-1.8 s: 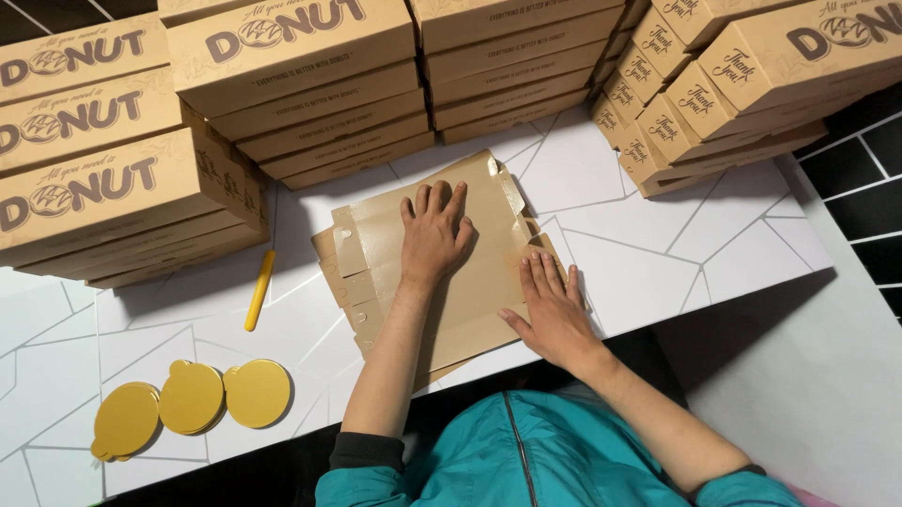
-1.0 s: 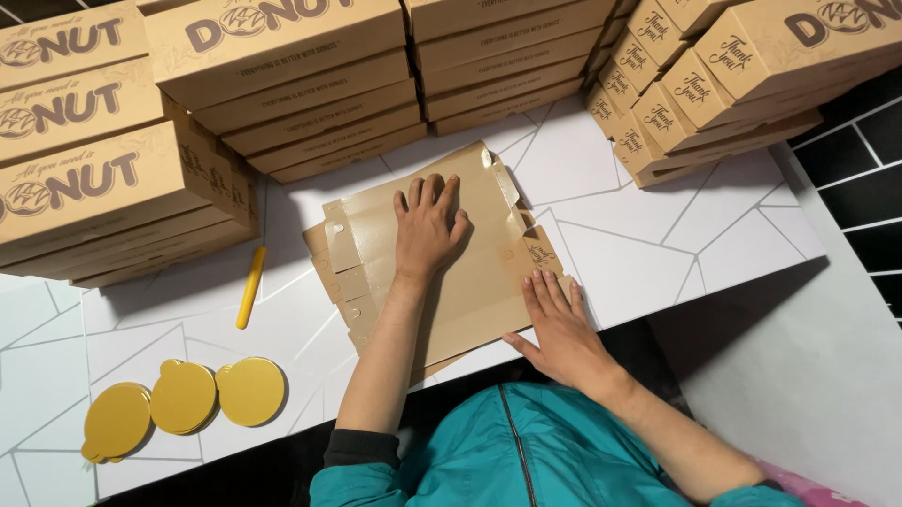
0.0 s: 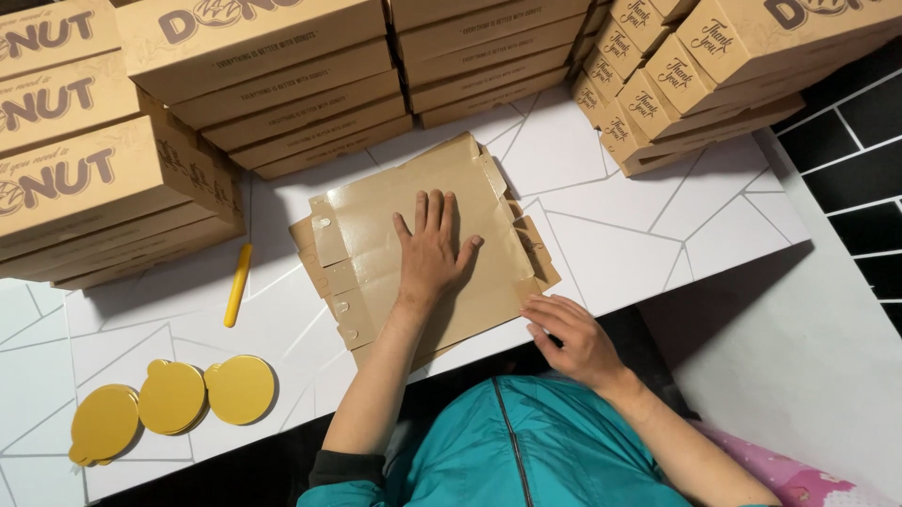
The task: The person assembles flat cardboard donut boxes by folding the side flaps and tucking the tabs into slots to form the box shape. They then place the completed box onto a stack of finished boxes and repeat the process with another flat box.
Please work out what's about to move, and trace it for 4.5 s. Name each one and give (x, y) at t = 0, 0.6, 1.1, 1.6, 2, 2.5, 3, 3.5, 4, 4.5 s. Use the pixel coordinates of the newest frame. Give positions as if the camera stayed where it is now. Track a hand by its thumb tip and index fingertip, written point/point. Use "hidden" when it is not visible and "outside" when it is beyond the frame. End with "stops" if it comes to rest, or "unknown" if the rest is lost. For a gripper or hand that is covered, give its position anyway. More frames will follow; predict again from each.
left hand: (478, 236)/(450, 198) (480, 238)/(452, 197) (481, 237)/(453, 196) (482, 238)/(455, 197) (482, 238)/(454, 197) (481, 237)/(454, 196) (452, 233)/(435, 193) (335, 225)/(303, 208) (354, 233)/(348, 198) (359, 232)/(337, 209)
right hand: (526, 328)/(520, 309) (533, 332)/(527, 308) (530, 343)/(530, 308) (528, 346)/(532, 307) (512, 344)/(528, 299) (512, 346)/(526, 304) (462, 290)/(457, 272) (358, 227)/(356, 186) (362, 228)/(344, 187) (363, 228)/(340, 193)

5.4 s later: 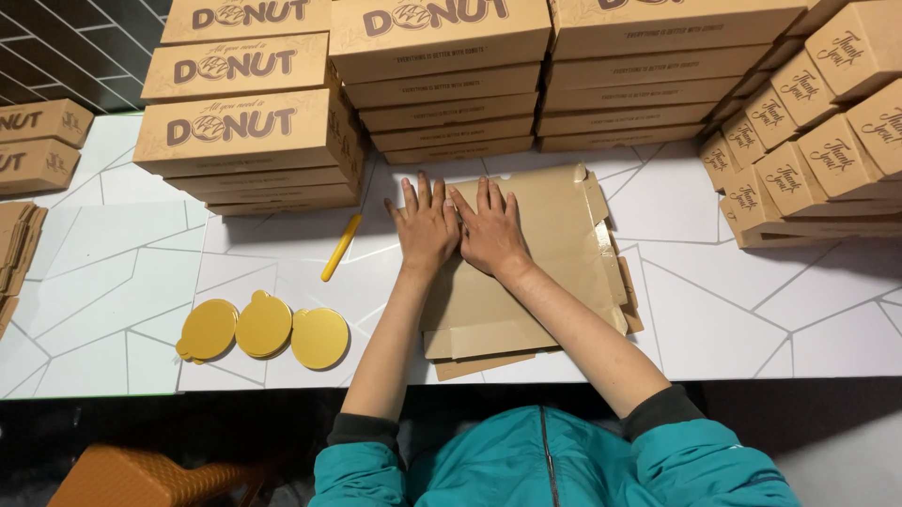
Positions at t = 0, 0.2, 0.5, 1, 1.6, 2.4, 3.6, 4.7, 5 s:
left hand: (451, 206)/(440, 183) (456, 225)/(444, 201) (447, 245)/(411, 222) (467, 251)/(453, 224) (454, 234)/(444, 209) (456, 256)/(445, 235) (453, 243)/(440, 219) (456, 238)/(444, 217) (458, 246)/(446, 227)
right hand: (460, 228)/(452, 191) (461, 228)/(453, 190) (461, 229)/(456, 191) (478, 227)/(464, 193) (465, 227)/(456, 207) stops

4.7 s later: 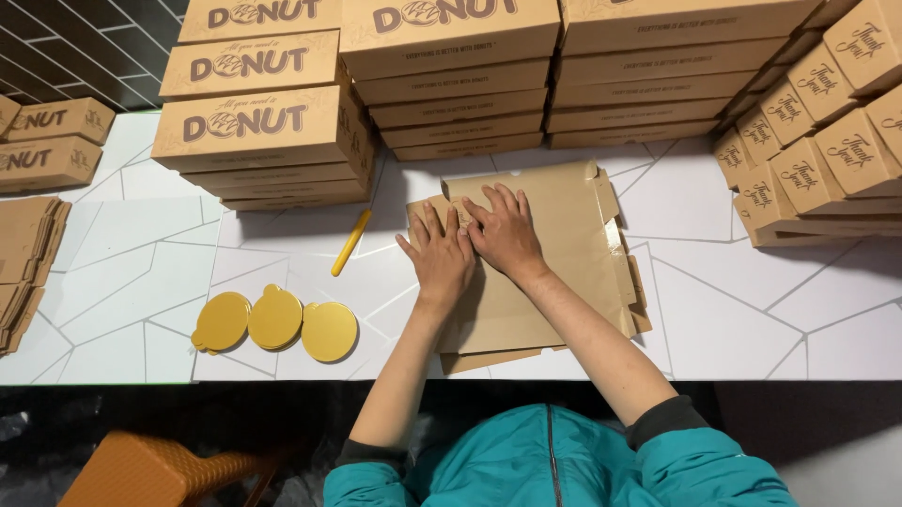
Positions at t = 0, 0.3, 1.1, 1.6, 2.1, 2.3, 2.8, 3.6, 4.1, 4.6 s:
left hand: (463, 232)/(451, 212) (465, 241)/(453, 221) (463, 260)/(451, 241) (461, 226)/(450, 206) (464, 226)/(453, 205) (465, 231)/(454, 211) (457, 269)/(425, 245) (469, 269)/(454, 245) (481, 284)/(458, 260) (465, 254)/(446, 225)
right hand: (473, 223)/(463, 204) (472, 222)/(463, 203) (473, 221)/(464, 203) (474, 221)/(465, 202) (474, 222)/(465, 202) (474, 223)/(465, 202) (473, 221)/(468, 200) (465, 242)/(472, 212) stops

